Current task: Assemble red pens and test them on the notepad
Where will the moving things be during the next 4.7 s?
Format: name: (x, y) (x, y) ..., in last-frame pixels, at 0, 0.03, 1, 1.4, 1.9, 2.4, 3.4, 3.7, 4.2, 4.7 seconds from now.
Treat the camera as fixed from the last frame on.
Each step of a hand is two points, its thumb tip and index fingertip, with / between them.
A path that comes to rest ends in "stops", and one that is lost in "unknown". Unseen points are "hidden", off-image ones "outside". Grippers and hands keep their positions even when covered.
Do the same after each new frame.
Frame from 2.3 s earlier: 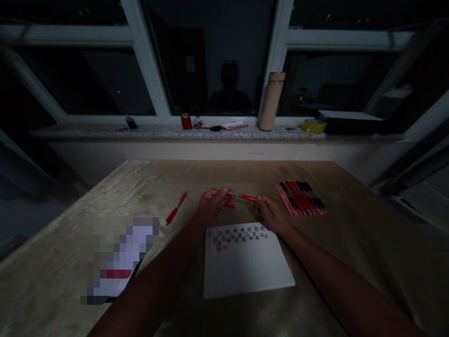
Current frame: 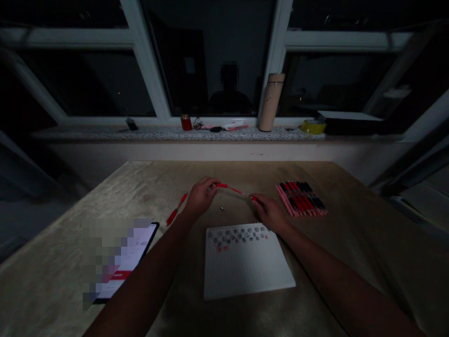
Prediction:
red pen grip sleeve: (222, 185) (222, 185) (236, 189) (236, 189) (234, 191) (232, 190) (227, 188) stops
left hand: (218, 188)/(221, 185) (218, 189)/(222, 185) (221, 209)/(222, 208) (223, 192)/(224, 190) (223, 185)/(220, 185) (227, 187)/(225, 187) (222, 184)/(223, 184) stops
right hand: (254, 202)/(248, 198) (254, 202)/(248, 198) (253, 203)/(248, 199) (253, 203)/(248, 199) (253, 203)/(247, 199) (252, 204)/(246, 200) (250, 200)/(246, 211) (247, 205)/(247, 208) (248, 203)/(255, 214) (250, 200)/(256, 215)

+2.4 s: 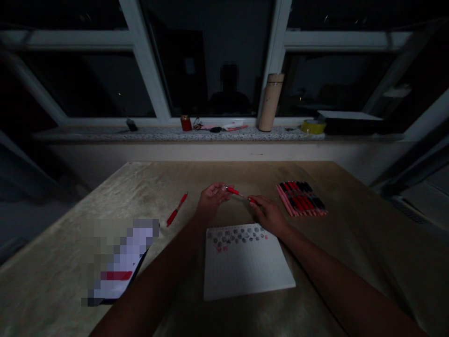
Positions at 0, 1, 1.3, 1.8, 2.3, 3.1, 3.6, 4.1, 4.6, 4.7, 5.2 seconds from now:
red pen with clear barrel: (246, 199) (244, 202) (240, 198) (240, 198) (239, 198) (239, 197) (241, 197) (266, 207) (268, 216) (266, 215) (253, 227)
left hand: (227, 188)/(225, 188) (222, 184)/(223, 185) (221, 184)/(222, 185) (221, 186)/(222, 186) (221, 186)/(222, 186) (221, 189)/(225, 189) (223, 192)/(226, 192) (238, 222)/(242, 203) (227, 223)/(231, 221) (228, 224)/(233, 224) (225, 228)/(227, 228)
right hand: (252, 204)/(246, 200) (250, 201)/(246, 211) (247, 205)/(246, 208) (248, 203)/(255, 215) (250, 200)/(256, 215) (251, 198)/(259, 212) (255, 194)/(259, 209) (282, 186)/(283, 202) (288, 190)/(288, 208) (282, 190)/(283, 207) (241, 229)/(249, 232)

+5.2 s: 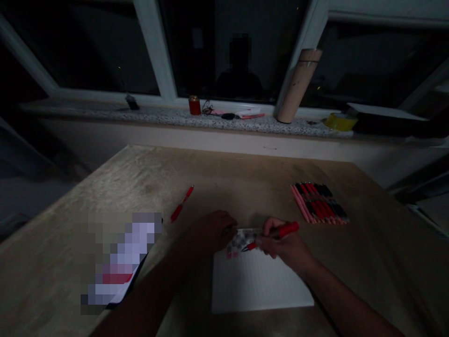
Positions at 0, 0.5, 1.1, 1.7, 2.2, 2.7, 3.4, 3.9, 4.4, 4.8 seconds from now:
red pen with clear barrel: (271, 236) (274, 244) (275, 244) (276, 245) (275, 246) (276, 244) (278, 232) (268, 224) (263, 217) (259, 216)
left hand: (236, 231)/(237, 230) (237, 235)/(236, 233) (238, 235)/(237, 233) (239, 234)/(236, 234) (238, 234)/(237, 234) (239, 234)/(237, 234) (250, 241)/(251, 241) (245, 230)/(242, 229) (242, 227)/(239, 226) (236, 217)/(235, 224)
right hand: (257, 236)/(265, 239) (250, 242)/(265, 251) (252, 242)/(269, 250) (251, 244)/(267, 251) (250, 243)/(266, 251) (253, 242)/(270, 249) (260, 229)/(267, 236) (296, 205)/(274, 223) (282, 213)/(279, 209) (286, 213)/(281, 208)

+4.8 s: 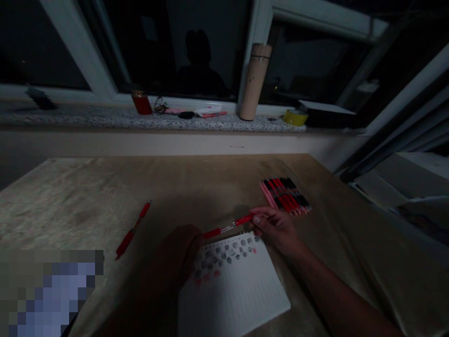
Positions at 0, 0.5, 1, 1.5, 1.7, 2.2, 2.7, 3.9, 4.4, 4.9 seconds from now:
red pen with clear barrel: (229, 227) (223, 237) (292, 186) (292, 193) (292, 193) hidden hidden hidden hidden hidden
red pen with clear barrel: (133, 229) (133, 229) (133, 229) (133, 229) (133, 229) (136, 222) (196, 225) (231, 231) stops
left hand: (200, 238)/(202, 244) (195, 227)/(198, 236) (198, 227)/(199, 223) (200, 229)/(201, 225) (199, 231)/(198, 223) (140, 227)/(141, 227) (198, 230)/(198, 221) (217, 248)/(219, 242) (215, 244)/(218, 240) (209, 239)/(212, 235)
right hand: (256, 220)/(250, 214) (251, 245)/(249, 248) (303, 201)/(301, 207) (303, 207)/(301, 211) (302, 206)/(303, 211) (261, 219)/(259, 219) (215, 268)/(214, 256) (261, 211)/(241, 225) (262, 210)/(244, 223) (258, 212)/(241, 225)

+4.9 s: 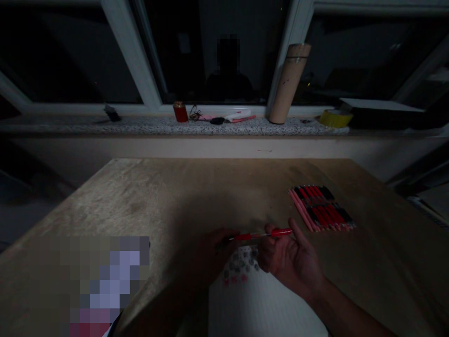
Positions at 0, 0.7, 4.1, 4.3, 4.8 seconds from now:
red pen with clear barrel: (258, 235) (258, 238) (246, 210) stops
left hand: (238, 242)/(240, 238) (237, 243)/(240, 239) (216, 214)/(216, 216) (216, 210)/(213, 213) (217, 216)/(218, 204)
right hand: (290, 221)/(272, 233) (287, 223)/(270, 232) (249, 214)/(244, 214) (253, 214)/(247, 212) (253, 215)/(251, 216)

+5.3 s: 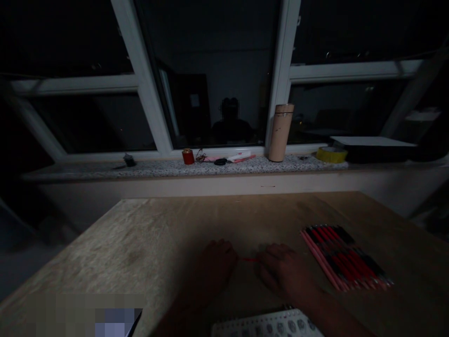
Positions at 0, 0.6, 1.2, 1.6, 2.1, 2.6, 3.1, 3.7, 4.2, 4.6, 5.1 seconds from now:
red pen with clear barrel: (257, 259) (258, 257) (250, 259) (253, 256) (255, 259) (260, 258) (255, 261) (254, 258) (247, 263) (255, 260) (259, 256)
left hand: (233, 260)/(234, 263) (226, 262)/(227, 266) (231, 271)/(232, 266) (232, 258)/(231, 262) (227, 259)/(229, 255) (228, 260)/(229, 258) (242, 263)/(238, 266) (229, 269)/(225, 262) (229, 273)/(225, 274) (244, 267)/(244, 267) (253, 263)/(246, 261)
right hand: (263, 266)/(260, 267) (265, 263)/(263, 265) (256, 263)/(252, 259) (260, 262)/(254, 256) (258, 266)/(261, 266) (268, 268)/(262, 261) (255, 268)/(252, 263) (256, 266)/(256, 263) (249, 279)/(246, 269) (260, 257)/(263, 271) (262, 245)/(276, 266)

